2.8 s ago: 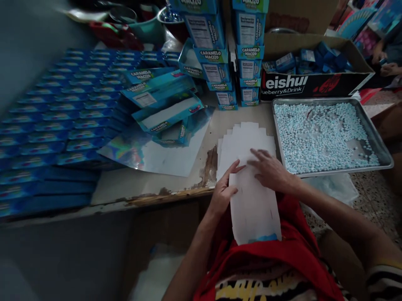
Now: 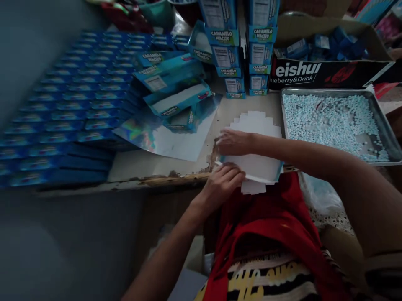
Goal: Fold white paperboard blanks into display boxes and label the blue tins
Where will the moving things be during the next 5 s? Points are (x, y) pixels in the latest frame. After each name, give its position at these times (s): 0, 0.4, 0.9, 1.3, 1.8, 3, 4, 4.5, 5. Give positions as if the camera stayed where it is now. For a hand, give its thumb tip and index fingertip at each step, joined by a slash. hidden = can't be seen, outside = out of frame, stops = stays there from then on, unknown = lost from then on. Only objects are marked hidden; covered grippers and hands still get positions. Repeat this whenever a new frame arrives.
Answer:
blue and white paperboard display box: (251, 163) (246, 153) (244, 151) (244, 152) (247, 157) (248, 153) (159, 39) (146, 42) (146, 42)
left hand: (242, 177)/(243, 178) (249, 153)/(247, 159) (250, 166)/(243, 165) (244, 161)/(239, 163) unknown
right hand: (220, 146)/(226, 154) (267, 162)/(261, 159) (252, 164)/(257, 160) (243, 159)/(256, 159) (268, 155)/(260, 160) (252, 163)/(260, 158) (259, 137)/(264, 118) (260, 138)/(261, 109) (261, 134)/(267, 107)

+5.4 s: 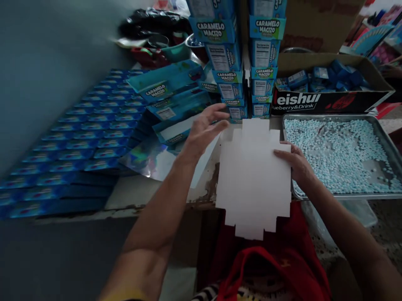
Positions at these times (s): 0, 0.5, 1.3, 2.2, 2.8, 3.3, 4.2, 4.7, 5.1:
blue and white paperboard display box: (254, 177) (259, 205) (260, 212) (265, 210) (267, 213) (269, 212) (268, 211) (249, 187) (247, 181)
right hand: (275, 152)/(279, 145) (274, 175)/(273, 164) (273, 175)/(274, 169) (277, 175)/(273, 166) (271, 174)/(264, 169) (265, 166)/(262, 165) (250, 178)/(250, 176) (278, 203)/(298, 211) (252, 162)/(245, 153)

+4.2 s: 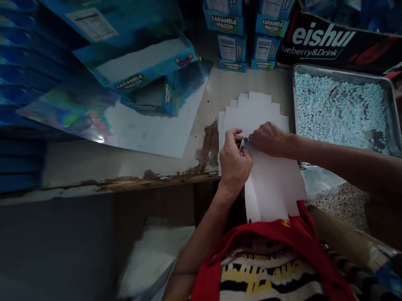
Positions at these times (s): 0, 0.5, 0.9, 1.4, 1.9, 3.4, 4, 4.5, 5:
blue and white paperboard display box: (271, 180) (255, 156) (247, 145) (270, 193) (269, 187) (268, 195) (242, 139) stops
left hand: (242, 149)/(243, 132) (131, 184)/(94, 174) (224, 147)/(214, 131) (246, 174)/(251, 161) (248, 156)/(243, 152) (227, 201)/(217, 185) (244, 144)/(241, 150) (250, 163)/(241, 157) (239, 159)/(237, 157)
right hand: (251, 145)/(250, 143) (290, 173)/(307, 180) (254, 126)/(244, 114) (275, 160)/(267, 152) (271, 156)/(268, 141) (247, 160)/(248, 167) (273, 136)/(268, 133) (256, 154)/(254, 147) (254, 158)/(255, 152)

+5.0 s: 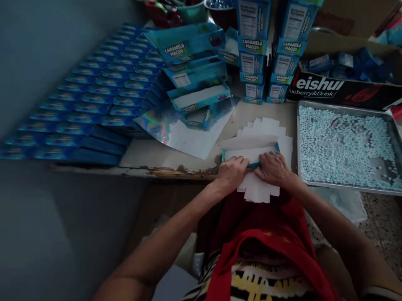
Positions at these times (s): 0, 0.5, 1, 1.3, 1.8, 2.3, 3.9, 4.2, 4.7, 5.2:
blue and white paperboard display box: (250, 154) (246, 164) (255, 155) (256, 155) (257, 153) (202, 135) (202, 135) (199, 136) (212, 136) (200, 145)
holographic foil sheet: (187, 134) (187, 134) (187, 134) (187, 134) (187, 134) (187, 134) (187, 134) (178, 119) (196, 115) (188, 117)
blue and white paperboard display box: (200, 99) (200, 99) (200, 99) (200, 99) (200, 99) (200, 99) (200, 99) (200, 99) (250, 134) (250, 128)
left hand: (247, 168)/(245, 166) (252, 146)/(254, 153) (253, 154)/(252, 155) (253, 167)/(251, 165) (252, 165)/(249, 165) (230, 171)/(227, 172) (143, 216)/(138, 218) (146, 120)/(147, 117) (216, 155)/(220, 158) (178, 141)/(171, 147)
right hand: (258, 168)/(260, 164) (274, 163)/(270, 165) (266, 158)/(264, 159) (261, 170)/(263, 166) (254, 167)/(263, 163) (278, 190)/(270, 207) (246, 185)/(247, 182) (224, 121)/(230, 114) (268, 119)/(267, 119) (187, 57)/(186, 63)

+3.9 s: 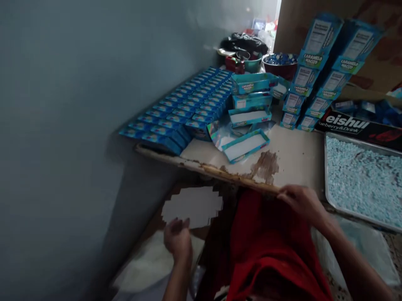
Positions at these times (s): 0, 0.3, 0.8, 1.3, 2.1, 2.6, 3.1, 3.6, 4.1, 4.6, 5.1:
blue and white paperboard display box: (253, 83) (253, 83) (253, 83) (253, 83) (253, 83) (253, 83) (253, 83) (224, 71) (217, 154) (231, 132) (222, 132)
blue and white paperboard display box: (246, 146) (242, 147) (255, 153) (249, 165) stops
holographic foil sheet: (226, 136) (234, 132) (244, 131) (238, 133) (165, 48) (246, 27) (282, 64) stops
blue and white paperboard display box: (250, 118) (250, 118) (282, 153) stops
blue and white paperboard display box: (252, 101) (252, 101) (252, 101) (252, 101) (252, 101) (252, 101) (252, 101) (252, 100) (268, 113) (308, 145) (310, 130)
blue and white paperboard display box: (242, 130) (242, 130) (242, 130) (242, 130) (242, 130) (242, 130) (242, 130) (242, 130) (242, 130) (242, 130) (254, 129)
left hand: (186, 204)/(180, 205) (219, 128)/(219, 126) (256, 163)/(258, 167) (227, 147)/(219, 151) (124, 63)/(126, 77) (219, 40)/(224, 46) (262, 67)/(259, 73) (227, 88)/(226, 92) (225, 173)/(226, 174) (239, 149)/(239, 148) (251, 146)/(255, 149)
right hand: (279, 193)/(278, 192) (263, 138)/(268, 134) (298, 143)/(296, 143) (255, 94)/(251, 97) (271, 144)/(265, 143) (273, 156)/(269, 153) (276, 137)/(271, 138) (257, 102)/(248, 104) (278, 113)/(276, 116) (322, 147)/(316, 153) (307, 146)/(302, 143)

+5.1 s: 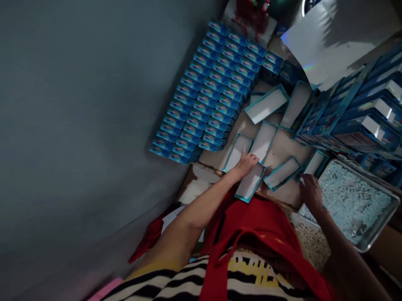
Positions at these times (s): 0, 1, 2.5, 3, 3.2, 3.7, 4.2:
blue and white paperboard display box: (263, 142) (245, 142) (260, 147) stops
bunch of blue tins: (212, 140) (214, 144) (271, 130) (267, 131) stops
bunch of blue tins: (219, 122) (219, 122) (219, 122) (220, 119) (223, 122) (221, 122) (238, 160)
left hand: (255, 163)/(259, 164) (206, 139)/(211, 131) (257, 169)/(260, 159) (219, 168)/(223, 166) (220, 171)/(224, 170) (220, 163)/(224, 161) (234, 167)/(238, 163)
right hand: (302, 181)/(301, 173) (210, 151)/(212, 133) (265, 139)/(265, 118) (214, 129)/(221, 109) (218, 127)/(220, 111) (217, 129)/(214, 108) (234, 169)/(230, 156)

